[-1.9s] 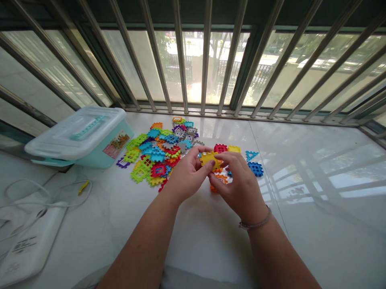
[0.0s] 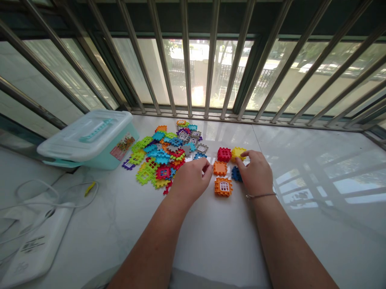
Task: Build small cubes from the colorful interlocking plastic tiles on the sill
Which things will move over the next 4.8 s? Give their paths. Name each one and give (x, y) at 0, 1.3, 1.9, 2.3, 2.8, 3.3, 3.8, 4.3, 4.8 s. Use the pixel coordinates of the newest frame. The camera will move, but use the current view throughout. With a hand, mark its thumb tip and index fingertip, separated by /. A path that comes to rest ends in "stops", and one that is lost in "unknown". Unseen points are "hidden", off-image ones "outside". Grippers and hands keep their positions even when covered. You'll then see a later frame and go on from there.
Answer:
left hand: (211, 167)/(208, 174) (209, 168)/(207, 175) (210, 168)/(206, 176) (210, 168)/(207, 176) (210, 169)/(207, 176) (193, 163)/(189, 158) (176, 163)/(168, 154) (168, 160)/(168, 156) (212, 157)/(206, 159)
right hand: (239, 158)/(241, 157) (239, 163)/(233, 161) (237, 165)/(231, 162) (240, 164)/(234, 163) (240, 163)/(234, 162) (236, 159)/(232, 159) (237, 171)/(230, 172) (232, 173)/(226, 174) (228, 169)/(227, 160)

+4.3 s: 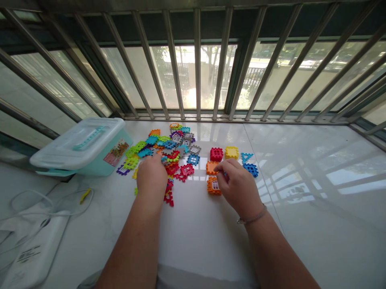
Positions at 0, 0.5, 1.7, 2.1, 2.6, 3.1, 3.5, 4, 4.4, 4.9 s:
turquoise square tile: hidden (194, 154) (251, 146) (261, 155) (264, 170) (267, 162) (261, 158) (267, 164) (268, 164) (242, 186)
left hand: (161, 163)/(162, 159) (201, 157)/(197, 160) (207, 160)/(201, 161) (201, 156)/(194, 158) stops
right hand: (222, 172)/(216, 173) (218, 168)/(216, 160) (256, 152)/(257, 153) (265, 160)/(266, 160) (273, 177)/(268, 174) (265, 169)/(268, 169) (266, 166)/(264, 166) (266, 167)/(271, 169) (266, 166)/(272, 169) (244, 188)/(251, 194)

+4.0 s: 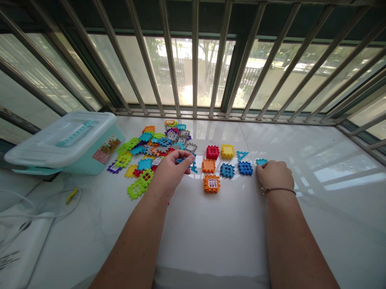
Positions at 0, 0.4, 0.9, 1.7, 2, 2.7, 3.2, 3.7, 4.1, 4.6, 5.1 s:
turquoise square tile: (262, 162) (262, 163) (238, 184) (225, 189) (225, 185) stops
blue triangular tiles: (191, 165) (191, 165) (191, 165) (192, 165) (192, 165) (207, 166) (213, 168) (207, 163) (209, 164) (246, 155) (243, 155)
left hand: (197, 155)/(191, 157) (197, 155)/(191, 158) (197, 155)/(191, 157) (197, 155)/(191, 158) (197, 155)/(192, 157) (207, 163)/(203, 158) (215, 171)/(212, 163) (210, 163)/(204, 158) (209, 163)/(204, 158) (202, 157)/(199, 159) (201, 156)/(199, 160)
right hand: (260, 165)/(265, 167) (260, 164)/(266, 167) (239, 186)/(246, 191) (233, 190)/(231, 193) (233, 187)/(230, 190) (213, 173)/(213, 166) (217, 163)/(217, 159) (206, 176)/(210, 155) (209, 175)/(215, 156) (240, 158)/(253, 150) (238, 158)/(249, 149)

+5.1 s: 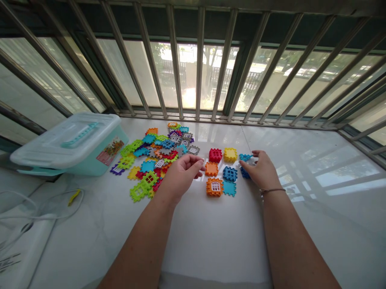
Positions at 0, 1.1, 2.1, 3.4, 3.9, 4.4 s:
left hand: (206, 160)/(203, 163) (207, 161)/(204, 164) (207, 161)/(204, 165) (164, 180)/(150, 172) (158, 170)/(155, 168) (158, 175)/(143, 172)
right hand: (241, 161)/(252, 152) (244, 160)/(244, 158) (248, 161)/(251, 154) (240, 162)/(241, 156) (239, 162)/(238, 157) (237, 162)/(236, 158)

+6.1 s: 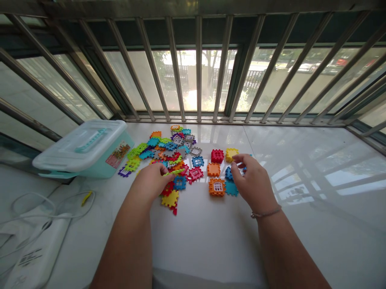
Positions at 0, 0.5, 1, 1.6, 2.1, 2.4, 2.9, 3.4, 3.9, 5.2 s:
lime green lattice tiles: (173, 172) (188, 172) (192, 170) (192, 171) (195, 169) (203, 167) (204, 168) (206, 166) (207, 170) (211, 170)
left hand: (173, 175)/(165, 178) (193, 165)/(183, 166) (194, 166)/(190, 160) (194, 175)/(192, 171) (200, 171)/(193, 171) (207, 167)/(195, 165) (209, 171)/(197, 167) (196, 172)/(199, 168) (198, 173)/(206, 167) (205, 164)/(203, 161)
right hand: (234, 163)/(233, 160) (223, 166)/(222, 165) (217, 171)/(216, 168) (217, 172)/(216, 169) (216, 172)/(215, 169) (215, 173)/(213, 167) (213, 169)/(212, 169) (222, 166)/(218, 166) (211, 175)/(213, 170) (215, 172)/(218, 166)

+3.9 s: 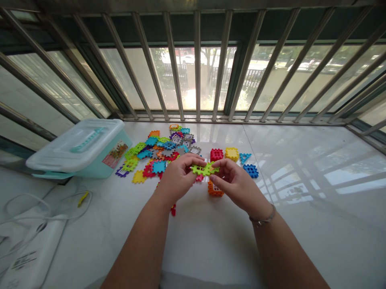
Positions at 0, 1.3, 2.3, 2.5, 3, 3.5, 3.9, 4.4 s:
left hand: (197, 173)/(206, 166) (205, 164)/(202, 160) (207, 166)/(203, 159) (208, 167)/(205, 160) (215, 169)/(208, 162) (209, 158)/(212, 160) (203, 155)/(212, 158) (201, 155)/(211, 156)
right hand: (211, 175)/(212, 170) (214, 172)/(217, 166) (216, 168)/(216, 170) (216, 167)/(217, 169) (212, 169)/(215, 169) (208, 172)/(210, 167) (202, 178)/(202, 168) (202, 178)/(204, 172)

